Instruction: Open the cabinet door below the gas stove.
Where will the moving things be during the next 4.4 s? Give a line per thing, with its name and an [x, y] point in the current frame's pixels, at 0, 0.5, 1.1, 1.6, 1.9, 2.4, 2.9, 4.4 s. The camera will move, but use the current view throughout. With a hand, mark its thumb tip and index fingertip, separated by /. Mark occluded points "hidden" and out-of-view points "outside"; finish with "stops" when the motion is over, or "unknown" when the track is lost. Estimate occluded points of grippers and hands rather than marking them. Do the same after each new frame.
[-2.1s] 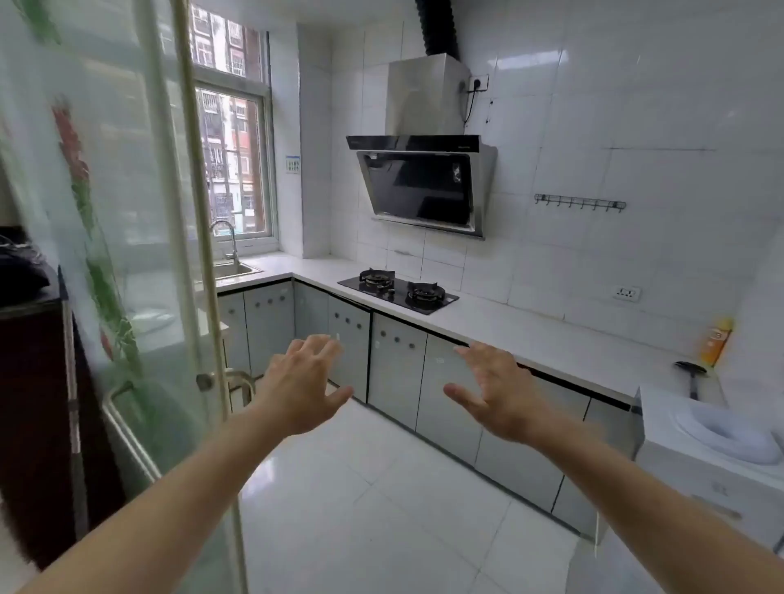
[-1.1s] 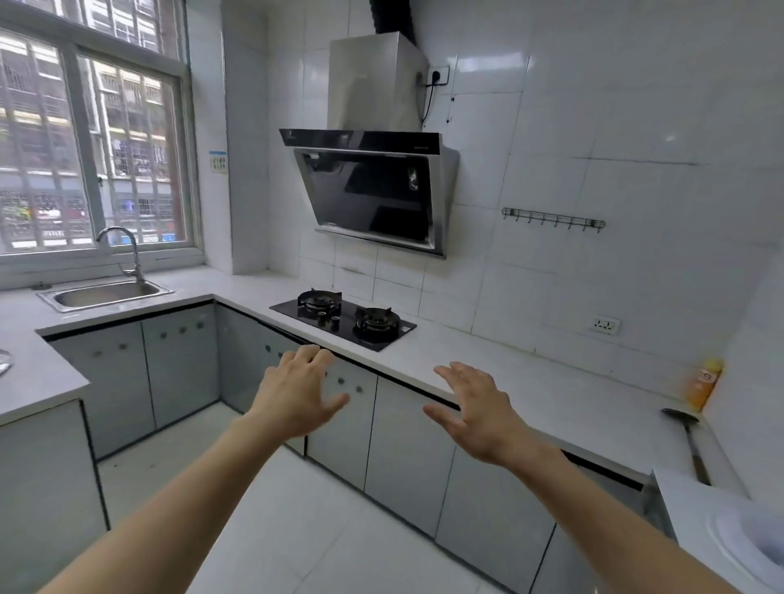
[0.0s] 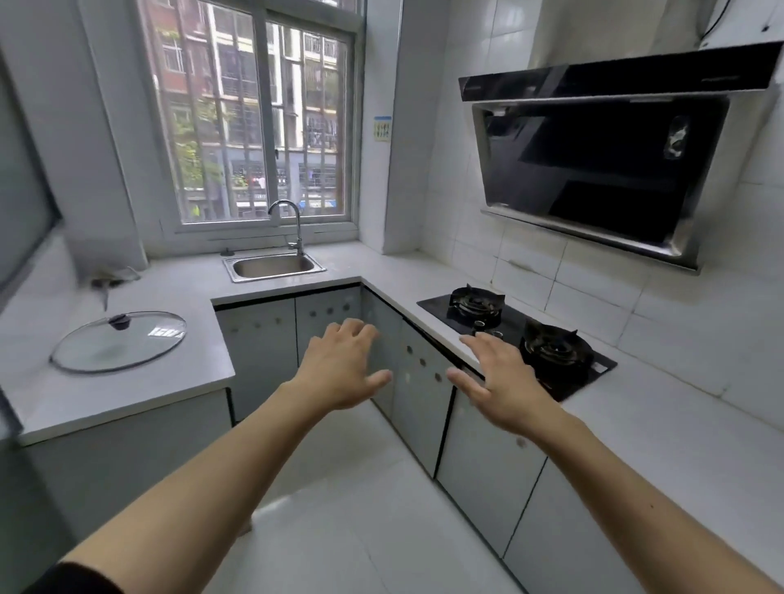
grey cabinet door with black trim: [420, 398] [420, 398] [420, 398] [420, 398] [420, 398] [420, 398] [420, 398] [410, 368]
left hand: [392, 371]/[377, 330] [367, 317]/[357, 293] [383, 287]/[380, 274] [422, 284]/[420, 274] [440, 305]/[438, 297] [447, 325]/[446, 322] [442, 332]/[439, 334] [425, 349]/[419, 351]
right hand: [450, 367]/[463, 330] [405, 313]/[415, 293] [418, 286]/[433, 277] [446, 288]/[457, 283] [462, 304]/[472, 301] [465, 324]/[475, 322] [455, 336]/[462, 334] [448, 344]/[459, 337]

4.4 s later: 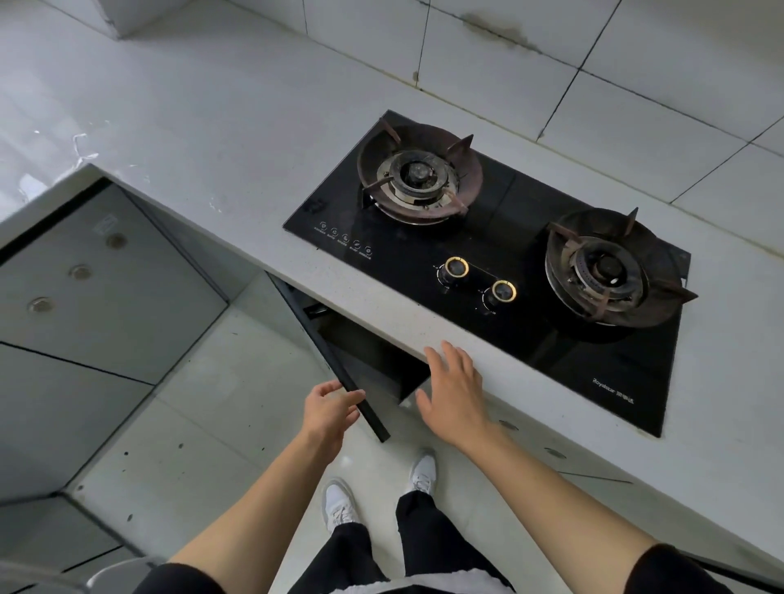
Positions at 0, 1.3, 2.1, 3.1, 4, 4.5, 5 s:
grey cabinet door with black trim: [326, 361] [262, 359] [212, 373] [269, 325] stops
grey cabinet door with black trim: [527, 447] [527, 447] [527, 447] [527, 447] [527, 447] [527, 447] [509, 421]
left hand: [364, 398]/[346, 388] [203, 475]/[213, 424] [195, 428]/[158, 382] [285, 383]/[269, 349] [378, 361]/[409, 333] [377, 356]/[413, 333] [376, 359]/[418, 331]
right hand: [417, 385]/[431, 343] [307, 391]/[310, 349] [310, 388]/[316, 349] [412, 382]/[426, 343] [462, 405]/[481, 381] [449, 408]/[438, 413] [509, 395]/[465, 379]

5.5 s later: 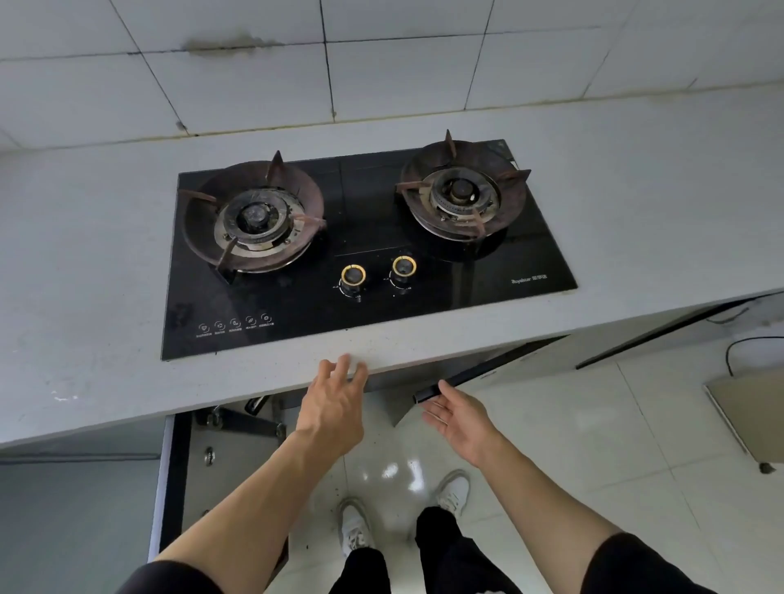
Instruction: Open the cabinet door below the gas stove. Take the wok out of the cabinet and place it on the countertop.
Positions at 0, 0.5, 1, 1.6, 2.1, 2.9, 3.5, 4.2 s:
grey cabinet door with black trim: [484, 371] [494, 397] [500, 407] [518, 419] [546, 428] [588, 426] [595, 427] [484, 417]
left hand: [347, 409]/[362, 361] [355, 404]/[358, 366] [383, 401]/[386, 368] [425, 398]/[436, 358] [440, 405]/[454, 365] [440, 404]/[454, 360] [445, 409]/[448, 368] [373, 453]/[357, 424]
right hand: [436, 385]/[434, 393] [452, 448]/[463, 447] [481, 477]/[523, 427] [552, 521]/[557, 451] [595, 524]/[619, 467] [625, 490]/[659, 460] [605, 478]/[634, 442] [488, 441]/[491, 397]

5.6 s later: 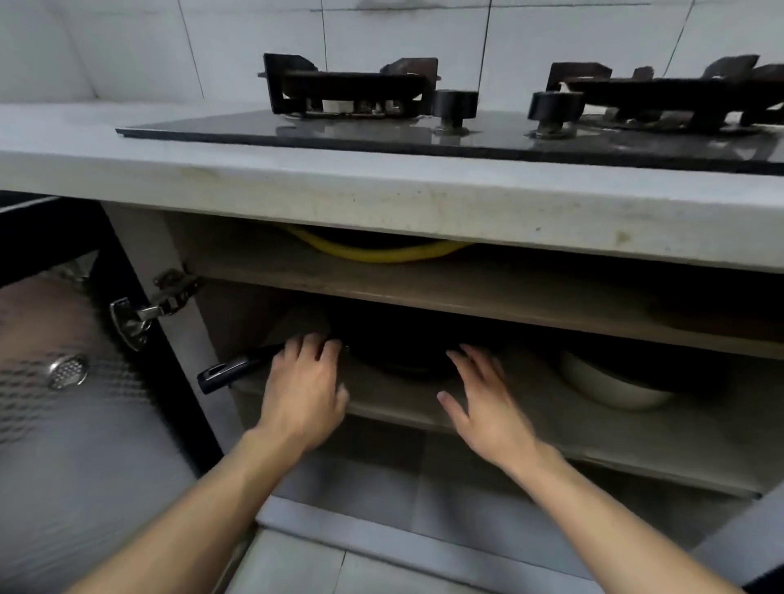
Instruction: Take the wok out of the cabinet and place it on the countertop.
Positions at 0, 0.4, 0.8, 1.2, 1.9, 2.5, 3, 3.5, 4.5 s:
black wok with long handle: [410, 340] [416, 342] [436, 358] [440, 368] [449, 421] hidden hidden hidden outside
left hand: [338, 395]/[332, 352] [322, 390]/[319, 349] [291, 418]/[311, 375] [277, 429]/[306, 396] outside/[169, 521] unknown
right hand: [441, 391]/[450, 350] [442, 387]/[450, 378] [464, 429]/[469, 414] [479, 445]/[488, 431] outside/[593, 550] unknown

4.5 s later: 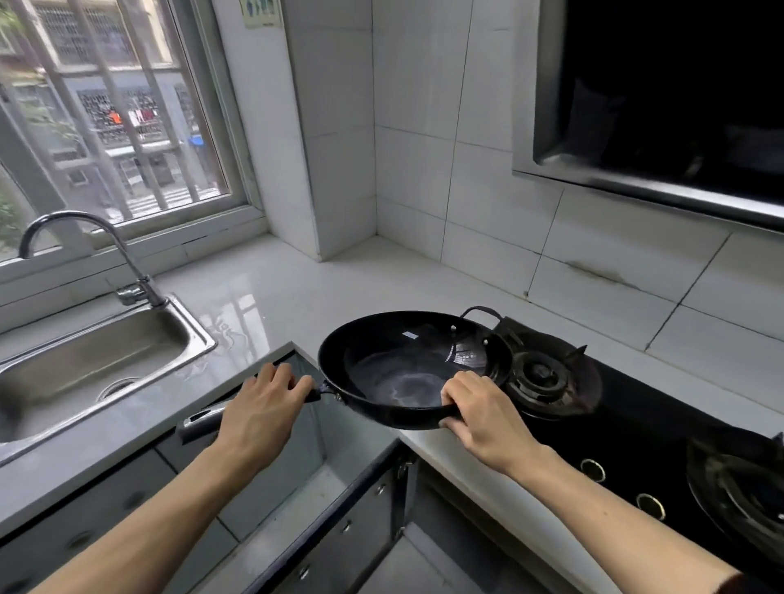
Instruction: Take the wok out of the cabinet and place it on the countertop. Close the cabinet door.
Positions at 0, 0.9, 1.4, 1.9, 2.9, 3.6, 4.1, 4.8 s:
grey cabinet door with black trim: [343, 533] [343, 533] [343, 533] [343, 533] [347, 532] [369, 537] [413, 565] [464, 536]
black wok with long handle: [413, 369] [399, 317] stops
left hand: [261, 421]/[295, 394] [295, 345]/[317, 327] [303, 356]/[324, 336] [303, 370]/[324, 351] [326, 535]/[324, 523] [343, 575]/[347, 555] outside/[416, 561] outside/[519, 581]
right hand: [443, 423]/[450, 409] [420, 342]/[422, 327] [427, 360]/[420, 348] [417, 374]/[417, 363] [468, 512]/[472, 478] outside/[532, 551] outside/[570, 581] outside

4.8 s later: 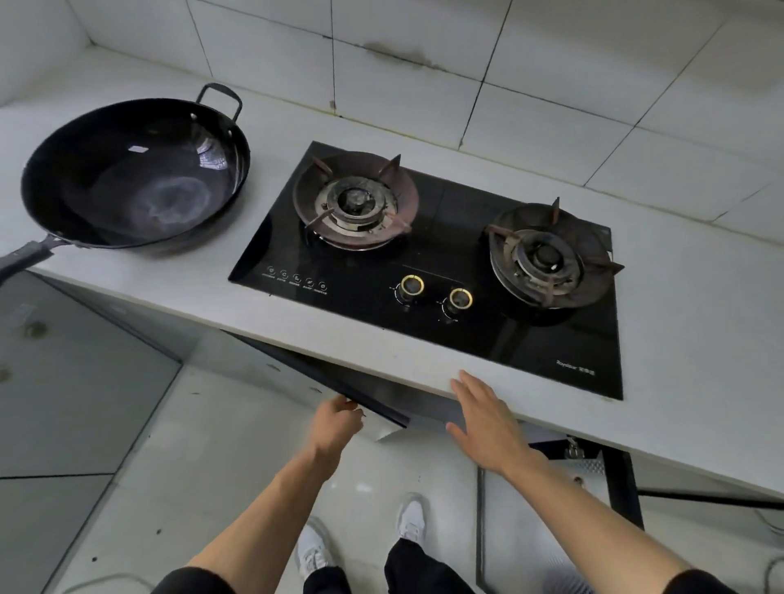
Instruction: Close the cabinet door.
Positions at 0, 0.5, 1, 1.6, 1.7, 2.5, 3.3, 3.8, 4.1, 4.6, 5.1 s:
grey cabinet door with black trim: [551, 527] [551, 527] [551, 527] [551, 527] [577, 553] [554, 556] [519, 523] [504, 474] [489, 443] [471, 432] [472, 429]
left hand: [354, 427]/[361, 404] [360, 402]/[354, 383] [370, 390]/[379, 393] [458, 428]/[474, 400] [463, 420]/[483, 387] [437, 408]/[462, 378] [410, 406]/[441, 377] [408, 402]/[440, 374] [404, 398]/[440, 374] [402, 393]/[438, 375] [402, 400]/[438, 374]
right hand: [446, 418]/[455, 373] [450, 418]/[453, 374] [476, 437]/[482, 393] [593, 562]/[619, 538] [617, 568]/[645, 552] outside [552, 581]/[563, 548] [548, 496]/[516, 482] [547, 463]/[505, 448] [544, 426]/[504, 417] [543, 419]/[508, 419]

